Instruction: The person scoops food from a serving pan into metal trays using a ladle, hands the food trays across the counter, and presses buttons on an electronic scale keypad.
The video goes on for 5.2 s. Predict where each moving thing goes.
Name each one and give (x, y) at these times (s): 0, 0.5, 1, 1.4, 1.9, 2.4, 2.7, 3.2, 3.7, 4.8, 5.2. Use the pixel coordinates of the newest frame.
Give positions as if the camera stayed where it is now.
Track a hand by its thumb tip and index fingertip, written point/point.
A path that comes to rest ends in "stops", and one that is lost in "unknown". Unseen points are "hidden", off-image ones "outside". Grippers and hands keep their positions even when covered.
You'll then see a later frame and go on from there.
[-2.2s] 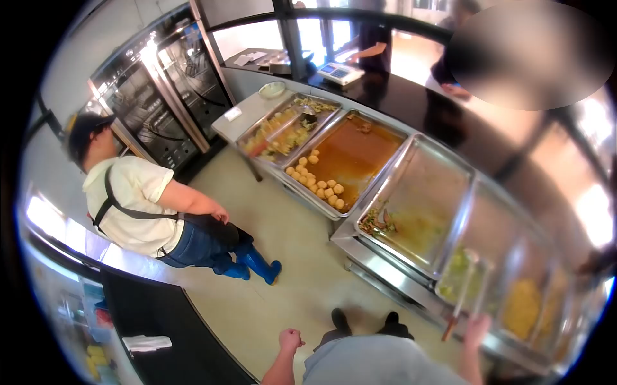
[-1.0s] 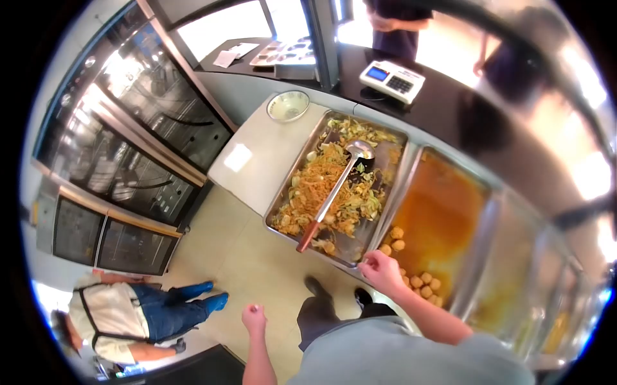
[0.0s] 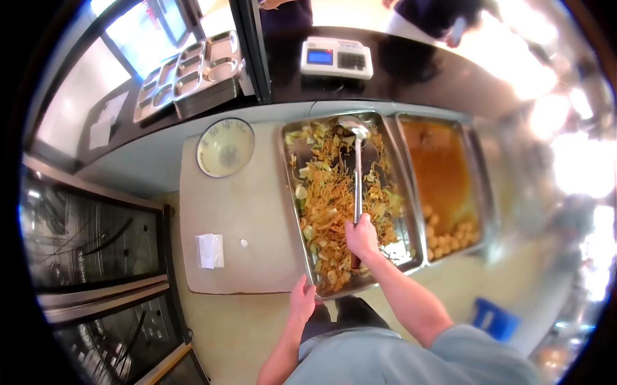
steel ladle with wooden handle: (358, 181) (373, 229) (367, 258) (377, 182) (394, 175) (401, 273) (402, 241) (412, 284) (418, 268) (420, 241) (419, 241)
steel compartment food tray: (207, 64) (207, 64) (207, 64) (207, 64) (207, 64) (207, 64) (207, 64) (207, 64) (207, 64) (207, 64) (412, 96)
left hand: (314, 287)/(308, 273) (314, 285)/(310, 272) (310, 282)/(306, 268) (313, 278)/(306, 265) (312, 279)/(307, 269) (312, 278)/(313, 277) (313, 277)/(313, 277) (313, 276)/(313, 275) (313, 278)/(312, 274) (394, 112)/(393, 115) (411, 107)/(413, 104)
right hand: (350, 221)/(361, 222) (392, 289)/(401, 286) (399, 310)/(405, 304) (389, 232)/(396, 228) (405, 230)/(413, 229) (401, 329)/(407, 327) (398, 290)/(404, 293) (399, 333)/(401, 335) (412, 322)/(413, 323) (431, 294)/(431, 295) (431, 294)/(430, 296)

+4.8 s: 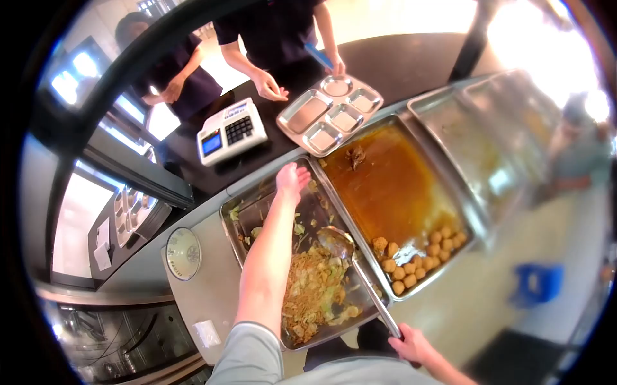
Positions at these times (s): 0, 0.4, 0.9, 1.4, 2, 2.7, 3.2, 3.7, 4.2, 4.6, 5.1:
steel ladle with wooden handle: (368, 286) (369, 286) (373, 311) (313, 341) (306, 341) (308, 366) outside outside (311, 353) (330, 339) (331, 359)
steel compartment food tray: (330, 115) (325, 124) (243, 262) (219, 276) (209, 289) (188, 361) (210, 364) (246, 355) (261, 350) (265, 352) (236, 362)
left hand: (293, 162)/(298, 163) (306, 149)/(310, 142) (231, 303)/(228, 292) (240, 306)/(240, 301) (226, 321)/(223, 315) (181, 379)/(175, 366) (186, 361)/(183, 347) (213, 335)/(216, 320) (223, 327)/(229, 311) (232, 331)/(238, 316) (196, 361)/(200, 349)
right hand: (390, 341)/(396, 337) (391, 339)/(396, 338) (379, 360)/(387, 360) (325, 380)/(331, 384) (330, 373)/(326, 381) outside outside outside outside outside outside

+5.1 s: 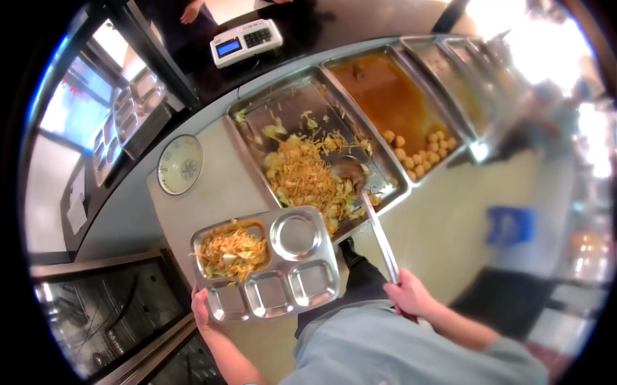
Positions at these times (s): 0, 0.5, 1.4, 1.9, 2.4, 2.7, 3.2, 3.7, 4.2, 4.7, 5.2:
steel ladle with wooden handle: (378, 231) (340, 234) (378, 248) (402, 217) (368, 218) (385, 177) (356, 201) (394, 223) (388, 184) (388, 179) (379, 181)
steel compartment food tray: (265, 264) (238, 278) (251, 273) (305, 231) (315, 217) (304, 226) (281, 248) (300, 200) (355, 45) (347, 9) outside
left hand: (203, 291)/(205, 274) (182, 309)/(182, 290) (195, 276)/(198, 256) (246, 221)/(254, 202) (257, 208)/(264, 188) (245, 228)/(252, 209) (215, 268)/(217, 247) (220, 220)/(220, 201) (288, 72)/(286, 61) (305, 26)/(304, 22) (252, 122)/(254, 125)
right hand: (388, 285)/(395, 285) (359, 274)/(356, 282) (409, 320)/(393, 329) (440, 319)/(424, 321) (398, 289)/(407, 282) (405, 234)/(411, 231) (385, 237)/(379, 244) (404, 244)/(398, 249) (425, 222)/(419, 225) (426, 214)/(420, 218) (413, 219)/(413, 220)

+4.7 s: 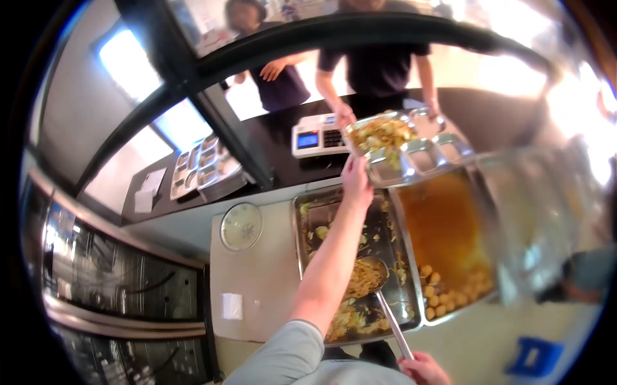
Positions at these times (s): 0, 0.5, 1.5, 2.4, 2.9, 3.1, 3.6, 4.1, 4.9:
steel ladle with wooden handle: (391, 321) (384, 319) (348, 330) (365, 325) (355, 298) (366, 326) (380, 321) (399, 310) (395, 312)
steel compartment food tray: (408, 146) (390, 97) hidden hidden hidden hidden hidden hidden hidden
steel compartment food tray: (216, 160) (216, 160) (205, 147) (201, 244) (245, 332) (243, 341) (270, 338) (259, 364) (258, 374)
left hand: (364, 158)/(366, 152) (298, 235)/(300, 236) (196, 179)/(194, 185) (180, 291)/(178, 278) (250, 373)/(248, 358) (261, 377)/(256, 362) (296, 368)/(287, 356) outside outside
right hand: (405, 362)/(401, 362) (393, 360)/(393, 361) (341, 367)/(339, 366) (367, 377)/(372, 377) (384, 333)/(380, 316) (412, 360)/(401, 343) (437, 335)/(422, 325) (445, 348)/(439, 329) (444, 349)/(438, 330)

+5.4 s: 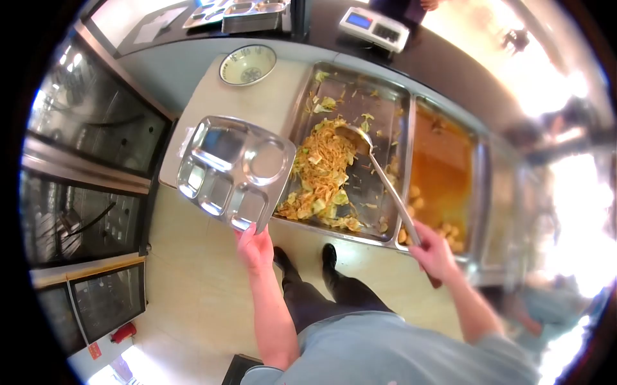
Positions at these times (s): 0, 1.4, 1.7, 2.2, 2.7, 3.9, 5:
steel ladle with wooden handle: (391, 191) (335, 266) (329, 259) (343, 256) (377, 259) (325, 227) (276, 240)
steel compartment food tray: (235, 172) (242, 163) (242, 163) (217, 178) (218, 204) (200, 162) (210, 146)
left hand: (251, 226)/(236, 211) (249, 215)/(239, 201) (247, 215)/(238, 202) (221, 238)/(209, 218) (202, 276)/(190, 246) (165, 222)/(164, 198) (162, 188)/(173, 165)
right hand: (412, 249)/(414, 225) (348, 322)/(352, 300) (347, 311)/(348, 288) (374, 297)/(363, 282) (410, 313)/(395, 293) (321, 284)/(331, 261) (271, 300)/(271, 276)

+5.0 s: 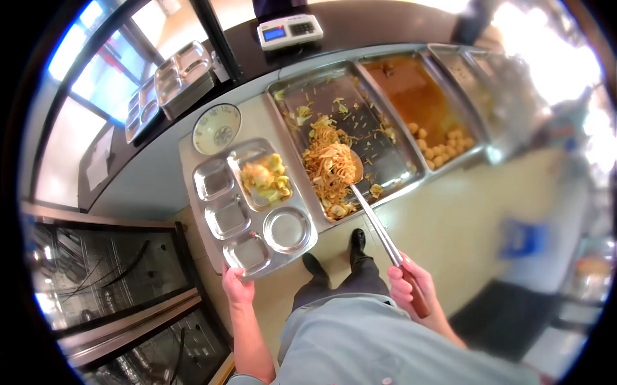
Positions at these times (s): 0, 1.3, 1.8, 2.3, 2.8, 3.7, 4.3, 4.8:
steel ladle with wooden handle: (375, 222) (363, 181) (400, 167) (357, 183) (389, 152) (370, 140) (415, 98) (396, 110)
steel compartment food tray: (252, 208) (307, 175) (275, 180) (240, 191) (268, 170) (294, 150) (326, 122) (332, 112)
left hand: (240, 271)/(232, 247) (289, 235)/(284, 210) (254, 245)/(245, 220) (229, 258)/(218, 235) (256, 233)/(247, 210) (266, 218)/(263, 190) (309, 185)/(294, 160) (318, 172)/(306, 147)
right hand: (407, 261)/(391, 249) (380, 259)/(385, 228) (407, 212)/(411, 190) (381, 214)/(372, 200) (424, 202)/(412, 183) (391, 230)/(397, 197) (457, 156)/(451, 127) (446, 177)/(441, 147)

